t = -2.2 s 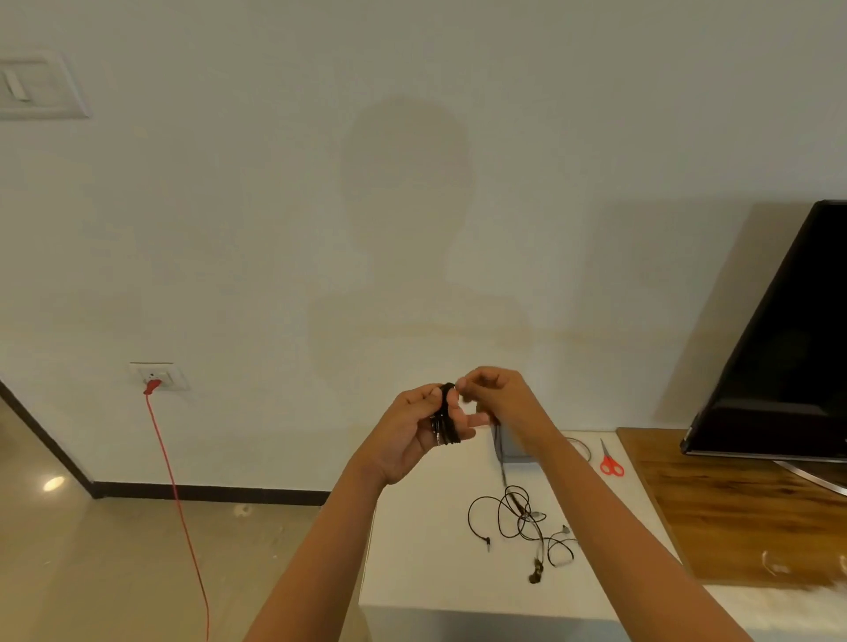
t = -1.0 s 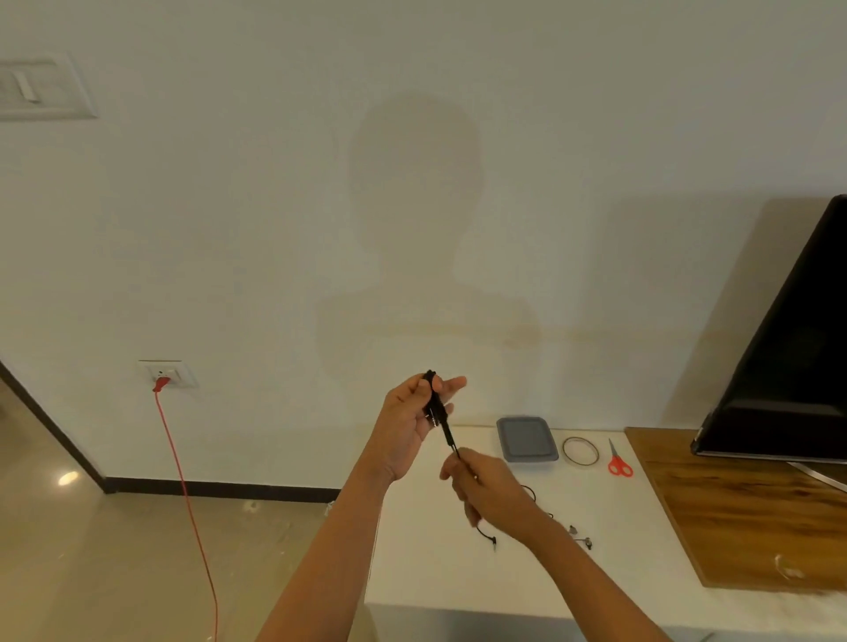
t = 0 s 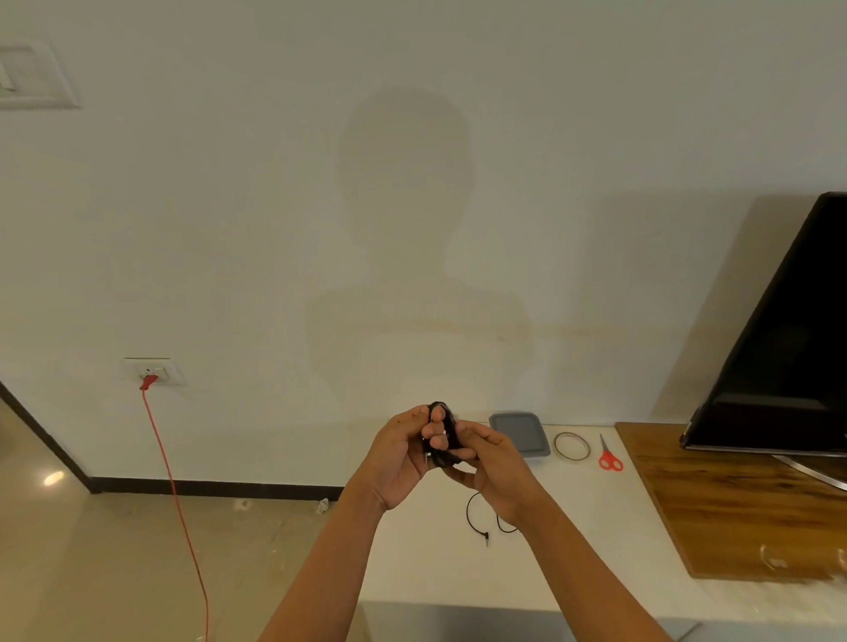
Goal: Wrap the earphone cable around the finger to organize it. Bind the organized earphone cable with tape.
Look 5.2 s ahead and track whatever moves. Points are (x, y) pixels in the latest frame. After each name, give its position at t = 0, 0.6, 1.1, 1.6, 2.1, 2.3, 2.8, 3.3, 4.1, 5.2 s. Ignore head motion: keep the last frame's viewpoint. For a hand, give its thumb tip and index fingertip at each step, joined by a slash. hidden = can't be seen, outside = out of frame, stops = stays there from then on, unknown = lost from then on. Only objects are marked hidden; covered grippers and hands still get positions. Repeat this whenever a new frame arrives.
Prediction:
black coiled earphones: (442, 434) (446, 434) (453, 457) (464, 479) (478, 466) (479, 465) (484, 466) (483, 467) (455, 444) (443, 470)
roll of clear tape: (572, 446) (572, 446) (572, 446) (572, 446) (572, 446) (572, 446) (572, 446) (563, 463) (489, 438) (472, 475)
left hand: (433, 409)/(445, 422) (420, 409)/(427, 442) (432, 408)/(467, 446) (462, 447)/(469, 468) (468, 447)/(476, 465) (469, 450)/(478, 461) (470, 450)/(477, 466) (469, 451)/(478, 464) (466, 440)/(468, 446) (467, 472)/(466, 473)
right hand: (455, 427)/(439, 431) (459, 430)/(445, 440) (463, 439)/(459, 445) (465, 453)/(467, 467) (484, 445)/(475, 441) (495, 449)/(482, 448) (568, 478)/(566, 448) (560, 471)/(560, 473) (488, 451)/(491, 440) (464, 483)/(470, 479)

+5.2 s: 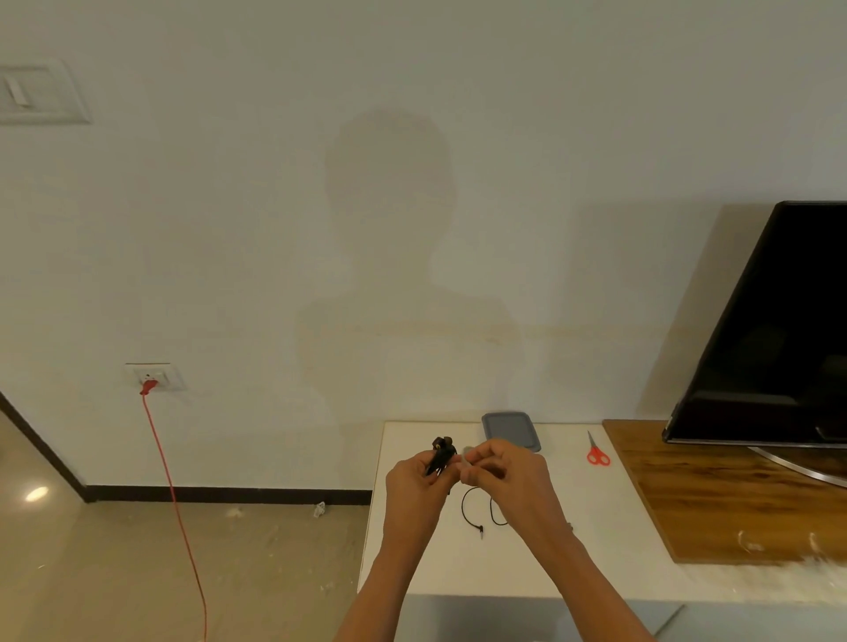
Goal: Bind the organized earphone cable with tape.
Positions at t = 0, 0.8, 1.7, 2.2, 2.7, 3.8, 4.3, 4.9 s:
black coiled earphones: (441, 455) (443, 463) (423, 467) (435, 456) (447, 457) (442, 480) (433, 461) (434, 459)
roll of clear tape: (467, 459) (465, 463) (464, 488) (466, 469) (469, 464) (494, 508) (482, 504) (480, 506)
left hand: (462, 457)/(461, 457) (454, 461)/(454, 483) (440, 444)/(441, 468) (461, 455)/(455, 461) (458, 453)/(453, 459) (426, 472)/(451, 480) (439, 465)/(455, 466) (442, 465)/(453, 460)
right hand: (460, 467)/(466, 462) (464, 475)/(467, 468) (468, 456)/(465, 461) (461, 463)/(468, 458) (460, 469)/(467, 463) (470, 465)/(474, 469) (449, 459)/(450, 468) (440, 463)/(446, 473)

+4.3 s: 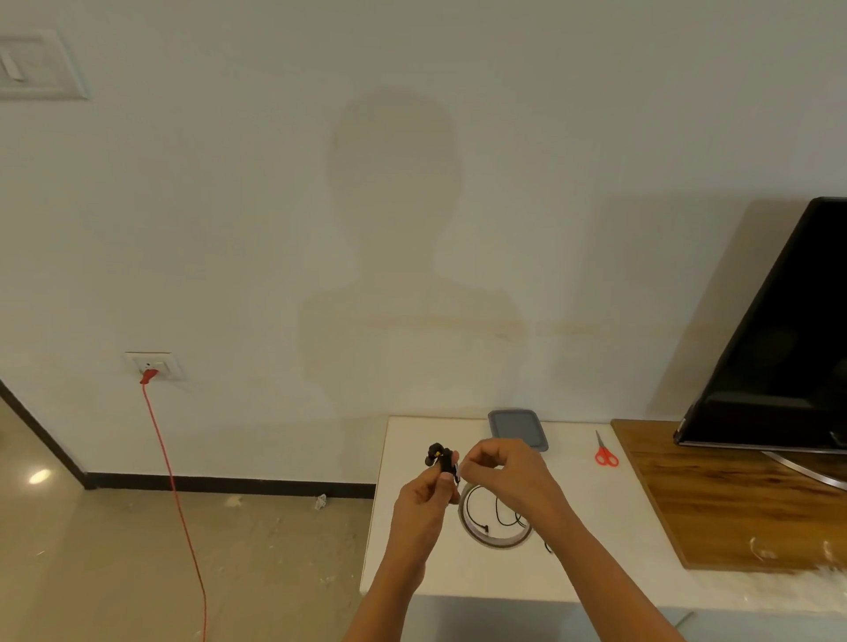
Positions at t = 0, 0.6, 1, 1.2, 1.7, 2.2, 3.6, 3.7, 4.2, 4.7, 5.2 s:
black coiled earphones: (443, 465) (444, 462) (447, 468) (448, 469) (450, 468) (458, 472) (458, 479) (460, 479) (471, 494) (464, 493) (455, 496)
roll of clear tape: (496, 514) (493, 515) (496, 523) (500, 525) (499, 522) (500, 513) (504, 527) (508, 528) (517, 527) (512, 525) (494, 525)
left hand: (449, 469)/(466, 470) (452, 468)/(463, 463) (460, 479)/(465, 467) (466, 482)/(466, 466) (474, 494)/(470, 482) (460, 480)/(472, 474) (474, 495)/(484, 482) (481, 490)/(488, 483) (481, 487)/(492, 494) (473, 491)/(485, 501) (458, 496)/(470, 504)
right hand: (460, 463)/(461, 473) (451, 467)/(457, 477) (452, 476)/(468, 492) (460, 481)/(473, 497) (467, 477)/(482, 490) (470, 483)/(471, 485) (459, 482)/(480, 494) (466, 485)/(482, 493) (468, 487)/(482, 492) (474, 483)/(480, 499) (486, 492)/(478, 485)

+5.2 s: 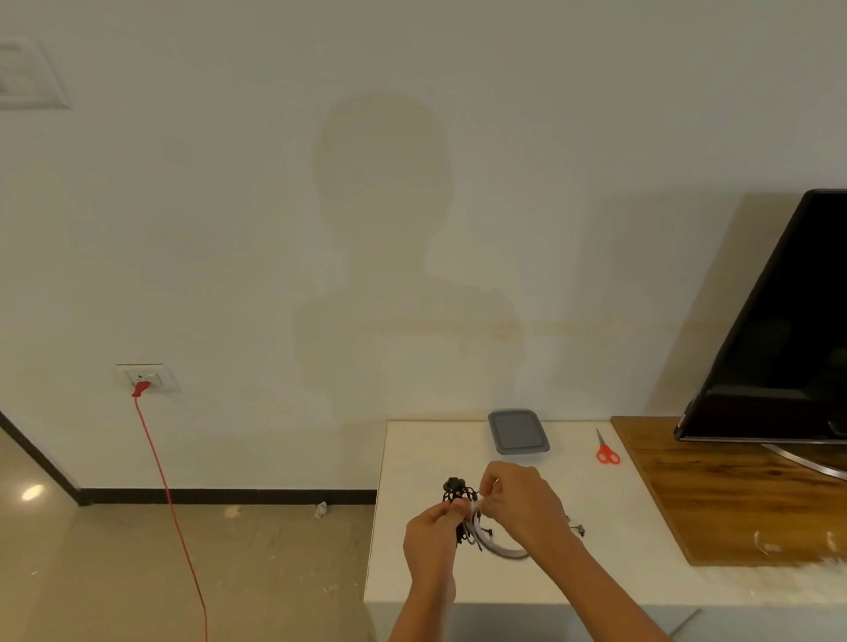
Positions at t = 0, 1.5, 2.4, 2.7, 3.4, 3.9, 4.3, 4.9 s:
black coiled earphones: (459, 503) (432, 501) (444, 537) stops
roll of clear tape: (499, 531) (475, 518) (492, 526) stops
red-handled scissors: (605, 450) (605, 450) (605, 450) (604, 448) (587, 471) (584, 522) (552, 534) (474, 572)
left hand: (462, 503)/(474, 511) (428, 500)/(439, 509) (446, 531)/(447, 538) (447, 529)/(448, 536) (448, 525)/(454, 534) (448, 529)/(457, 545) (450, 531)/(456, 551) (451, 531)/(457, 553)
right hand: (490, 498)/(481, 491) (476, 512)/(470, 515) (514, 522)/(512, 518) (587, 467)/(595, 447) (585, 481)/(597, 484) (589, 532)/(597, 535) (542, 545)/(542, 544) (468, 571)/(464, 584)

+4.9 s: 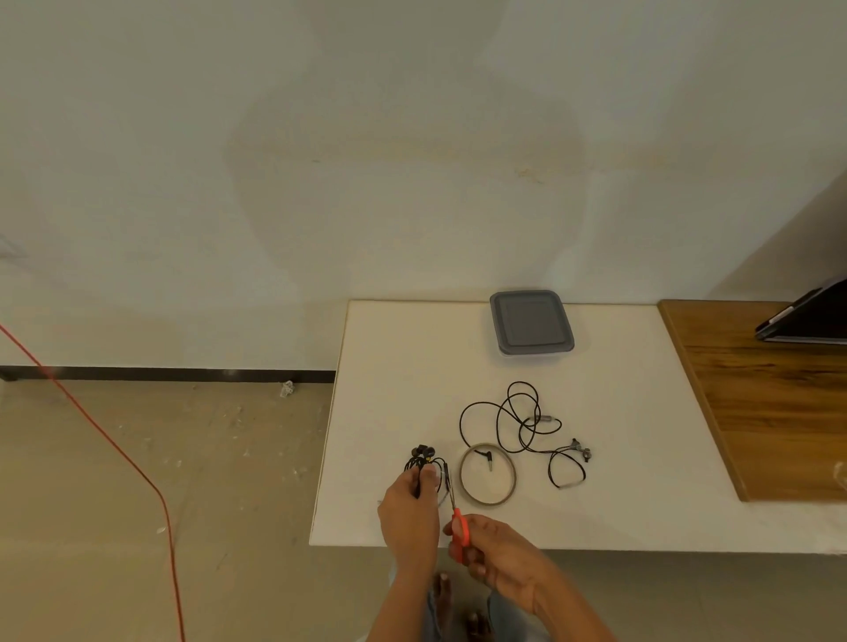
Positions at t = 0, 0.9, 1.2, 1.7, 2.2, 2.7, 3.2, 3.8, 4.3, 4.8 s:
black coiled earphones: (425, 471) (423, 469) (423, 469) (409, 468) (415, 461) (434, 482) (438, 516) (439, 519) (440, 516) (440, 511)
red-handled scissors: (458, 520) (454, 494) (456, 499) (463, 505) (466, 518) stops
left hand: (429, 466)/(435, 497) (424, 462)/(437, 487) (424, 461)/(438, 482) (404, 457)/(422, 469) (403, 444)/(428, 449) (419, 463)/(451, 461) (430, 502)/(457, 499) (433, 509)/(462, 494) (432, 508)/(459, 489) (437, 506)/(453, 494)
right hand: (449, 525)/(443, 537) (447, 505)/(440, 505) (450, 513)/(443, 509) (469, 505)/(474, 495) (449, 440)/(450, 434) (457, 468)/(458, 474) (449, 510)/(439, 504) (451, 525)/(446, 520) (444, 512)/(462, 533) (449, 507)/(438, 532)

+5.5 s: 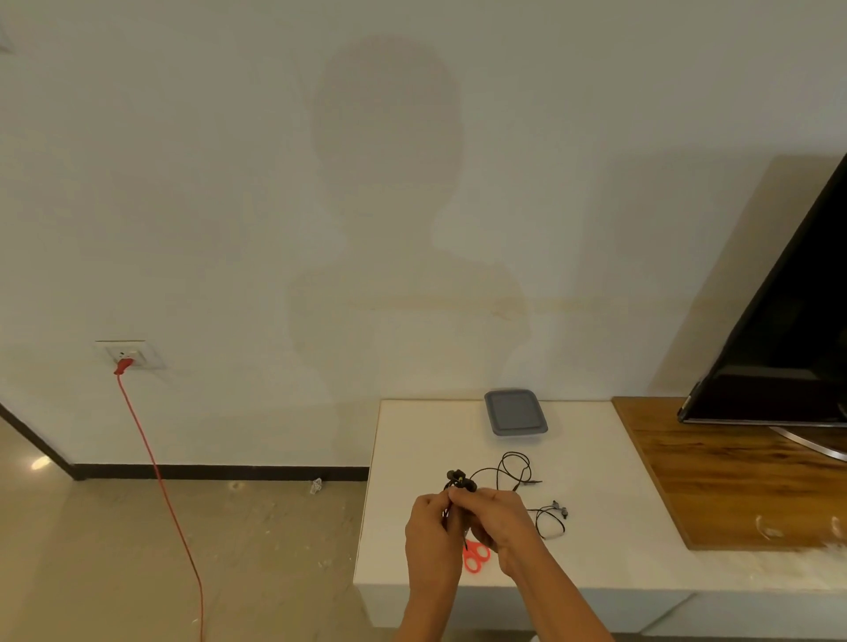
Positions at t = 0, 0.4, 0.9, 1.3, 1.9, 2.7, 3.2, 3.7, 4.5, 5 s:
black coiled earphones: (458, 492) (456, 504) (460, 511) (462, 509) (467, 515) (459, 505) (459, 501) (455, 501) (459, 503) (470, 500)
left hand: (455, 500)/(463, 494) (473, 516)/(476, 504) (452, 507)/(447, 502) (454, 504)/(432, 501) (458, 507)/(426, 503) (433, 501)/(442, 494) (436, 501)/(440, 493) (445, 495)/(433, 495) (447, 486)/(438, 483) (451, 487)/(444, 470)
right hand: (451, 494)/(456, 512) (459, 506)/(458, 515) (458, 502)/(455, 513) (459, 503)/(460, 520) (466, 503)/(468, 516) (468, 500)/(454, 499) (458, 501)/(447, 503) (478, 525)/(435, 499) (468, 494)/(461, 495) (474, 494)/(465, 492)

